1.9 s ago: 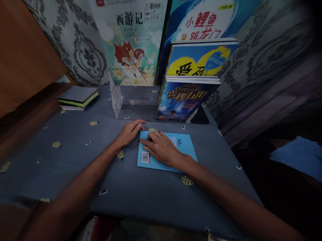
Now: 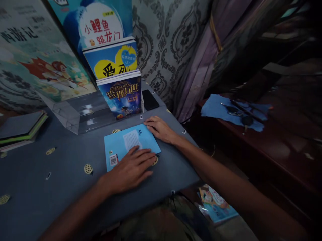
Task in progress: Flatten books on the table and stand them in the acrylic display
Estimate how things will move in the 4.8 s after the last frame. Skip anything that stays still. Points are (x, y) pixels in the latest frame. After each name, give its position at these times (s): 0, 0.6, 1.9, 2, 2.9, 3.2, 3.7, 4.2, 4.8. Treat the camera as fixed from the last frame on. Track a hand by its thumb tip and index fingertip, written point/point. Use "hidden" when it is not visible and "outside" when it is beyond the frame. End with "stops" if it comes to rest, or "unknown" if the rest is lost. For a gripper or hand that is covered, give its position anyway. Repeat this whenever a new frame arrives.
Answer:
light blue book with a girl on the cover: (131, 147) (132, 146) (132, 146) (132, 146) (121, 140) (123, 145) (125, 153) stops
left hand: (152, 172)/(161, 160) (151, 139)/(154, 133) (134, 161)/(136, 142) (131, 162)/(139, 142) (102, 139)/(106, 133) (107, 143)/(107, 141) (103, 146)/(106, 142) (104, 141)/(108, 136) (102, 140)/(108, 135)
right hand: (146, 126)/(141, 126) (147, 120)/(141, 118) (145, 125)/(141, 127) (145, 125)/(141, 127) (154, 109)/(140, 125) (141, 129)/(136, 136) (135, 138)/(133, 130) (135, 134)/(130, 130) (104, 147)/(104, 142)

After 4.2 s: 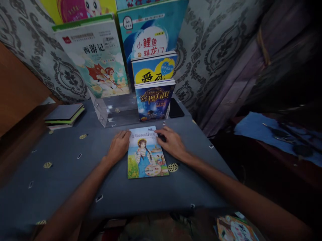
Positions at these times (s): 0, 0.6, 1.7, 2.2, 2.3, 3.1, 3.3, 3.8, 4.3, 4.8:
light blue book with a girl on the cover: (146, 152) (146, 152) (146, 153) (127, 157) (127, 156) (128, 155) (128, 155) (129, 156) (129, 152) (128, 147)
left hand: (127, 137)/(131, 134) (126, 136)/(131, 133) (134, 140)/(135, 135) (138, 140)/(136, 137) (148, 146)/(142, 144) (147, 146)/(144, 148) (149, 148)/(145, 148) (136, 162)/(139, 150) (127, 183)/(137, 158) (133, 175)/(139, 153)
right hand: (157, 137)/(153, 133) (127, 142)/(127, 139) (155, 128)/(151, 129) (152, 130)/(150, 133) (153, 129)/(150, 132) (158, 124)/(154, 128) (156, 128)/(152, 133) (151, 134)/(154, 143) (151, 134)/(152, 142) (150, 133)/(147, 137)

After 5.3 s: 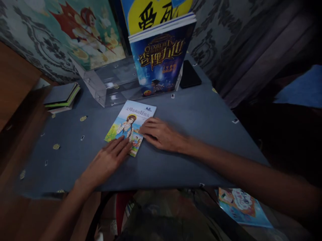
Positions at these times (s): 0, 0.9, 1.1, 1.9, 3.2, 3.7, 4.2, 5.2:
light blue book with a girl on the cover: (131, 126) (130, 127) (130, 126) (132, 127) (136, 121) stops
left hand: (125, 155)/(134, 146) (124, 154)/(131, 146) (125, 158)/(131, 147) (117, 142)/(119, 132) (138, 125)/(142, 119) (150, 106)/(152, 102) (151, 112)/(153, 104) (157, 142)/(159, 126)
right hand: (143, 135)/(138, 137) (137, 152)/(129, 152) (134, 157)/(130, 155) (135, 159)/(138, 158) (141, 142)/(141, 143) (142, 144)/(142, 144) (142, 136)/(146, 141) (152, 116)/(149, 119)

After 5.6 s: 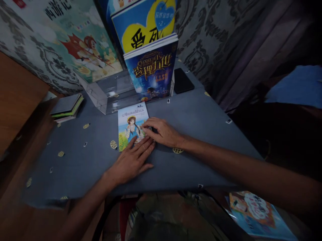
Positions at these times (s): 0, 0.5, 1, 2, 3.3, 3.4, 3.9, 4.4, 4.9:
light blue book with a girl on the cover: (134, 126) (134, 127) (136, 127) (130, 127) (96, 124) (97, 123) (81, 107) (42, 43) (78, 66)
left hand: (153, 165)/(156, 145) (125, 153)/(128, 137) (127, 124)/(123, 115) (113, 116)/(114, 113) (68, 119)/(81, 124) (70, 119)/(80, 125) (51, 99)/(61, 107) outside/(27, 60) (56, 67)/(63, 75)
right hand: (142, 129)/(142, 133) (140, 137)/(135, 134) (137, 120)/(138, 109) (136, 115)/(138, 105) (111, 121)/(104, 123) (112, 119)/(109, 121) (97, 93)/(96, 99) (53, 18)/(62, 36) (92, 52)/(95, 61)

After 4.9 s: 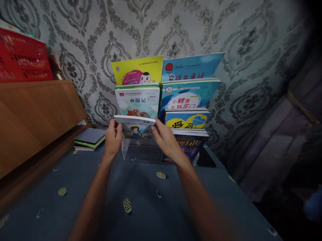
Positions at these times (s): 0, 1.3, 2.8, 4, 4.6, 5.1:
left hand: (121, 123)/(121, 127) (122, 127)/(123, 128) (122, 124)/(122, 125) (121, 122)/(122, 126) (118, 120)/(121, 126) (113, 124)/(116, 128)
right hand: (152, 126)/(150, 130) (148, 130)/(147, 122) (146, 133)/(146, 129) (147, 131)/(146, 128) (148, 130)/(146, 125) (154, 121)/(151, 113)

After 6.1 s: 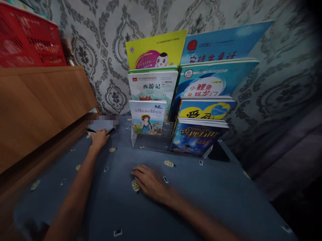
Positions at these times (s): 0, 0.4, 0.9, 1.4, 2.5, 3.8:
plain gray book: (101, 125) (101, 126) (103, 141) (102, 148) (111, 163) (160, 188)
left hand: (108, 134)/(106, 133) (102, 136)/(105, 134) (101, 157)/(104, 155) (98, 141)/(94, 141) (108, 151)/(106, 147) (145, 171)/(138, 169)
right hand: (135, 178)/(130, 176) (136, 179)/(131, 178) (136, 179)/(131, 179) (153, 181)/(146, 178) (172, 178)/(163, 176) (177, 177)/(169, 174)

